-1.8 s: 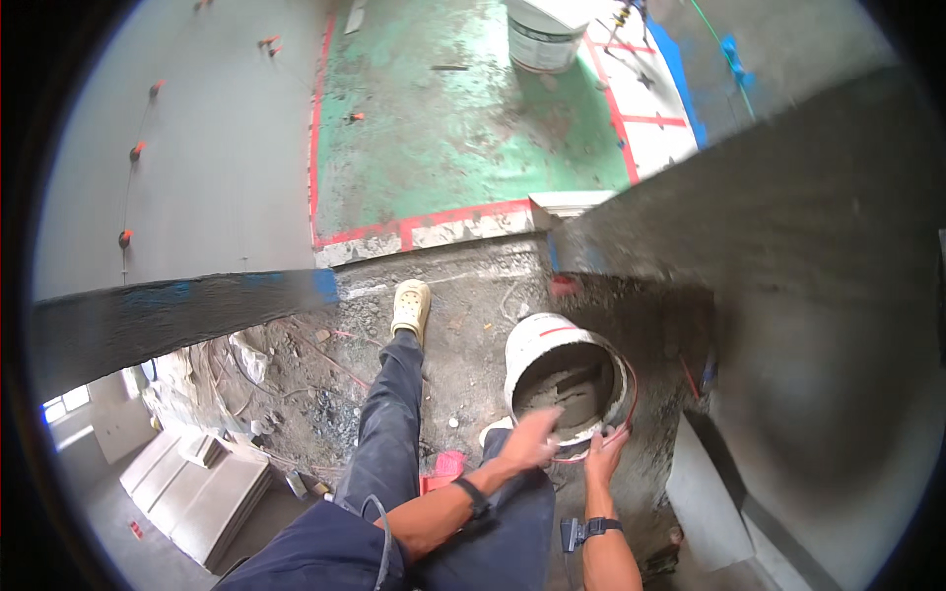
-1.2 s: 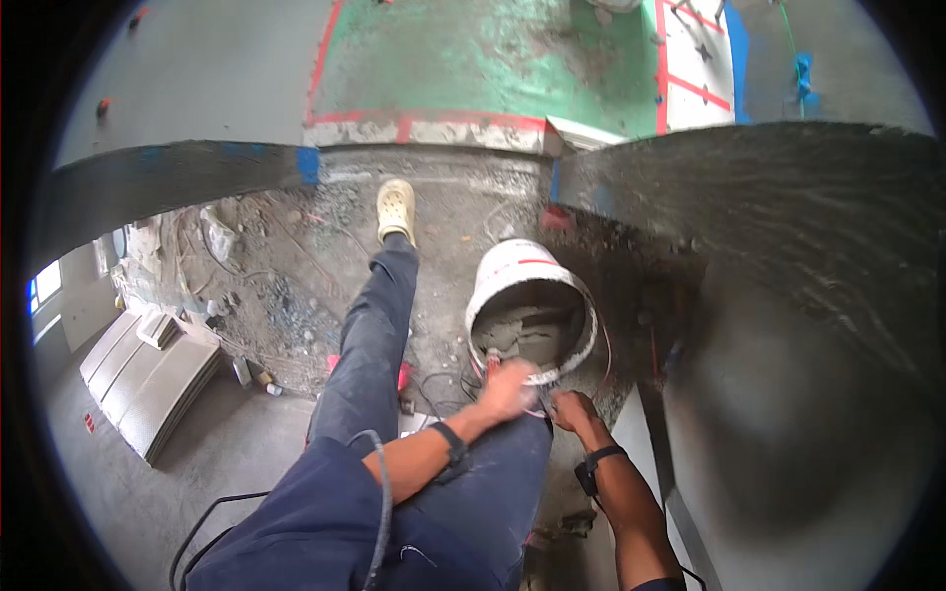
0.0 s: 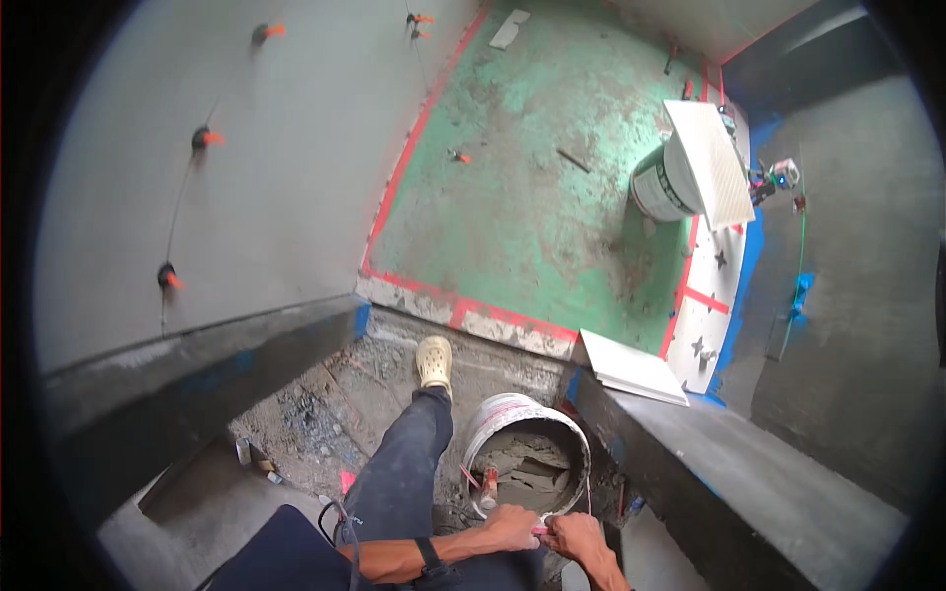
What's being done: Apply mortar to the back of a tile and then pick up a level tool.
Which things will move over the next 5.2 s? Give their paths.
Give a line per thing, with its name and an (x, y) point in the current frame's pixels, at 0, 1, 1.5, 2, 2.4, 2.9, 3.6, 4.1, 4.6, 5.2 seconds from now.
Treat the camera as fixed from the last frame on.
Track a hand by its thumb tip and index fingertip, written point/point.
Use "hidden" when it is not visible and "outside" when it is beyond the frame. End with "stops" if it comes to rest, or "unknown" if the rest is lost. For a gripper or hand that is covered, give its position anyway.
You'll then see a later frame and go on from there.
white mortar bucket: (525, 458) (594, 253) (604, 263) stops
red-handled trowel: (492, 474) (591, 204) (630, 223) (619, 231) (644, 276) (629, 227) (632, 207) (752, 162) (755, 129) (629, 290)
left hand: (534, 540)/(522, 529) (590, 276)/(574, 269) (596, 229)/(595, 248) (581, 35)/(576, 43) (574, 9)/(568, 35) (603, 33)/(588, 40) (607, 31)/(600, 37) (611, 33)/(604, 44) (585, 14)/(577, 22) (617, 72)/(610, 80)
right hand: (543, 534)/(557, 528) (604, 268)/(608, 274) (553, 318)/(561, 317) (553, 230)/(547, 241) (567, 299)/(560, 308) (556, 229)/(555, 238) (571, 187)/(563, 196) (674, 130)/(666, 140) (672, 104)/(666, 110) (555, 287)/(551, 297)

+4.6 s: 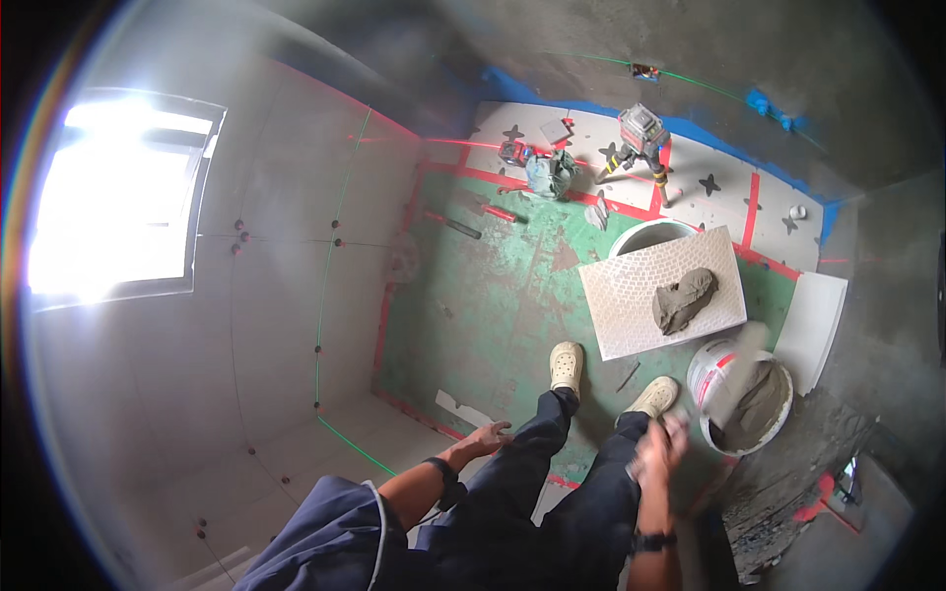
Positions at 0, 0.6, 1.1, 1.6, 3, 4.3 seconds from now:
red-handled trowel: (724, 392) (776, 424) (736, 407) (745, 418) (631, 344) (728, 297)
left hand: (512, 439)/(509, 426) (600, 433)/(597, 421) (622, 434)/(615, 424) (610, 430)/(605, 418) (527, 407)/(528, 398) (520, 409)/(520, 401)
right hand: (661, 423)/(666, 428) (751, 456)/(755, 455) (703, 415)/(700, 421) (710, 434)/(716, 434) (635, 387)/(645, 388) (728, 337)/(740, 334)

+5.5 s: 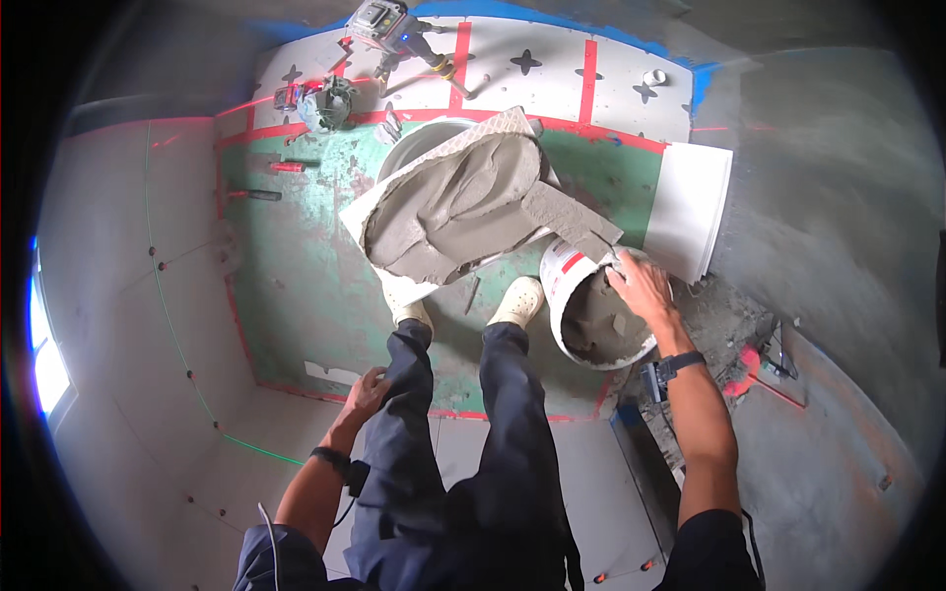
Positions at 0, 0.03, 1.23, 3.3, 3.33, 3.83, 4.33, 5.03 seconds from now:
red-handled trowel: (582, 229) (583, 227) (529, 142) (351, 266) (348, 273) (396, 300) (379, 270) (408, 325)
left hand: (387, 385)/(385, 372) (388, 384)/(386, 372) (412, 395)/(402, 379) (354, 353)/(367, 353) (354, 354)/(367, 354) (360, 371)/(371, 369) (355, 371)/(364, 366) (354, 368)/(360, 364)
right hand: (610, 271)/(621, 259) (614, 265)/(624, 252) (560, 159)/(570, 176) (373, 281)/(391, 267) (364, 282)/(383, 268) (419, 304)/(431, 287) (398, 291)/(404, 309) (421, 360)/(427, 365)

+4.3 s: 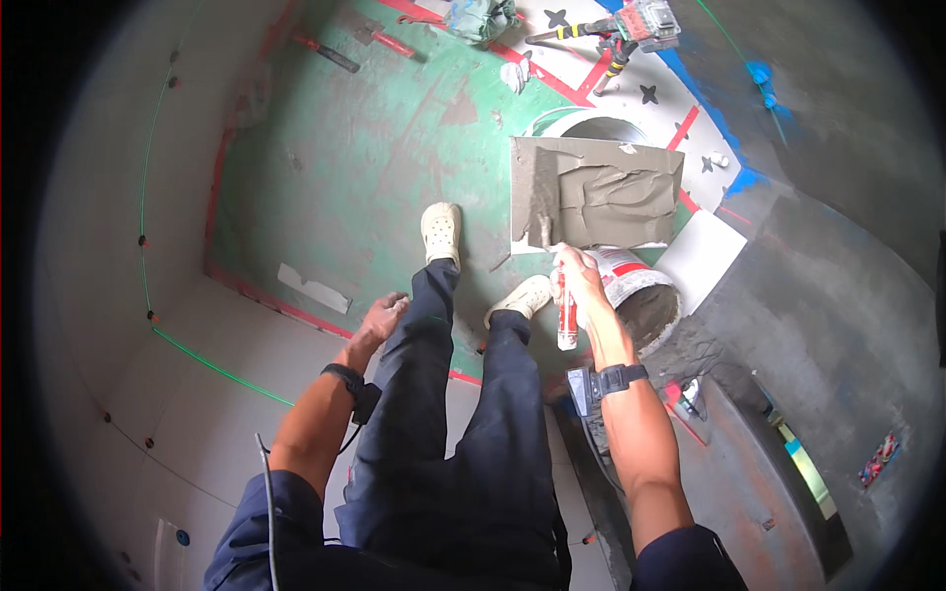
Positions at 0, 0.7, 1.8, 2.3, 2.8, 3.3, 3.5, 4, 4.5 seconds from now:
red-handled trowel: (545, 219) (526, 277) (617, 279) (531, 281) (539, 303) (563, 336) (577, 310) (593, 263) (515, 259)
left hand: (405, 299)/(406, 296) (408, 297)/(405, 293) (428, 307)/(422, 300) (419, 300)/(413, 294) (440, 304)/(433, 298) (444, 307)/(437, 298) (445, 307)/(438, 297) (413, 297)/(404, 288) (443, 309)/(435, 300)
right hand: (563, 248)/(555, 264) (534, 315)/(526, 320) (614, 309)/(608, 318) (520, 318)/(524, 323) (530, 351)/(534, 350) (546, 354)/(536, 364) (554, 340)/(556, 339) (562, 283)/(558, 284) (485, 288)/(487, 287)

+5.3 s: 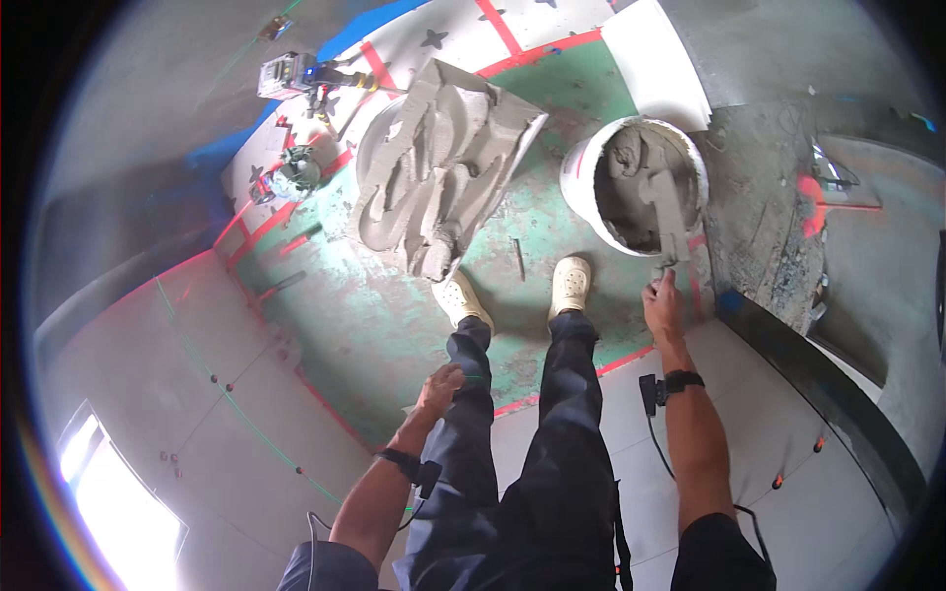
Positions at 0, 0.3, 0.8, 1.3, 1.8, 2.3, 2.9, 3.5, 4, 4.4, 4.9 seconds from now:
red-handled trowel: (671, 229) (535, 233) (513, 182) (469, 252) (441, 209) (504, 164) (401, 186) (398, 157) (388, 195) (419, 122) (414, 237)
left hand: (460, 373)/(460, 366) (454, 381)/(453, 376) (439, 381)/(442, 376) (445, 380)/(448, 376) (434, 384)/(437, 378) (429, 382)/(433, 376) (420, 382)/(423, 374) (421, 380)/(427, 375) (413, 379)/(420, 371) (412, 383)/(419, 376) (403, 389)/(409, 382)
right hand: (647, 285)/(662, 273) (556, 307)/(571, 292) (554, 229)/(566, 212) (508, 279)/(511, 294) (462, 243)/(464, 256) (520, 207)/(530, 206) (431, 208)/(438, 225) (411, 176)/(437, 181) (403, 214)/(421, 217) (445, 122)/(452, 142) (445, 273)/(465, 251)

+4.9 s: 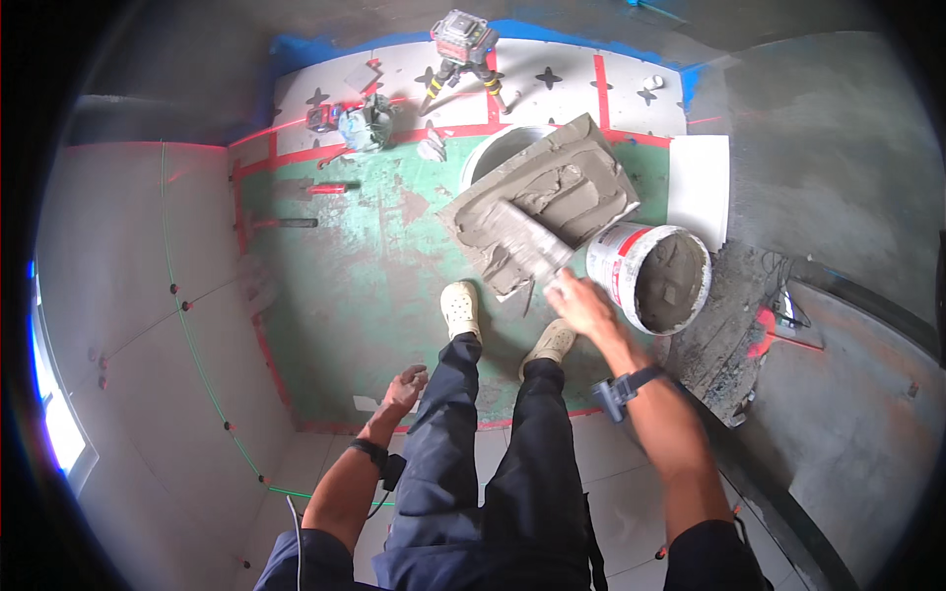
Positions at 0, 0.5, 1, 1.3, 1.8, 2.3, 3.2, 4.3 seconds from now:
red-handled trowel: (532, 248) (530, 278) (564, 282) (515, 315) (521, 306) (515, 261) (689, 296) (689, 298)
left hand: (424, 375)/(424, 370) (441, 380)/(438, 373) (448, 374)/(445, 368) (445, 373)/(443, 369) (464, 373)/(460, 367) (440, 379)/(438, 375) (515, 363)/(508, 359) (567, 359)/(556, 350)
right hand: (551, 291)/(566, 280) (553, 318)/(552, 331) (590, 313)/(587, 327) (538, 353)/(535, 362) (529, 360)/(541, 353) (534, 312)/(547, 301) (689, 326)/(695, 322) (691, 328)/(693, 327)

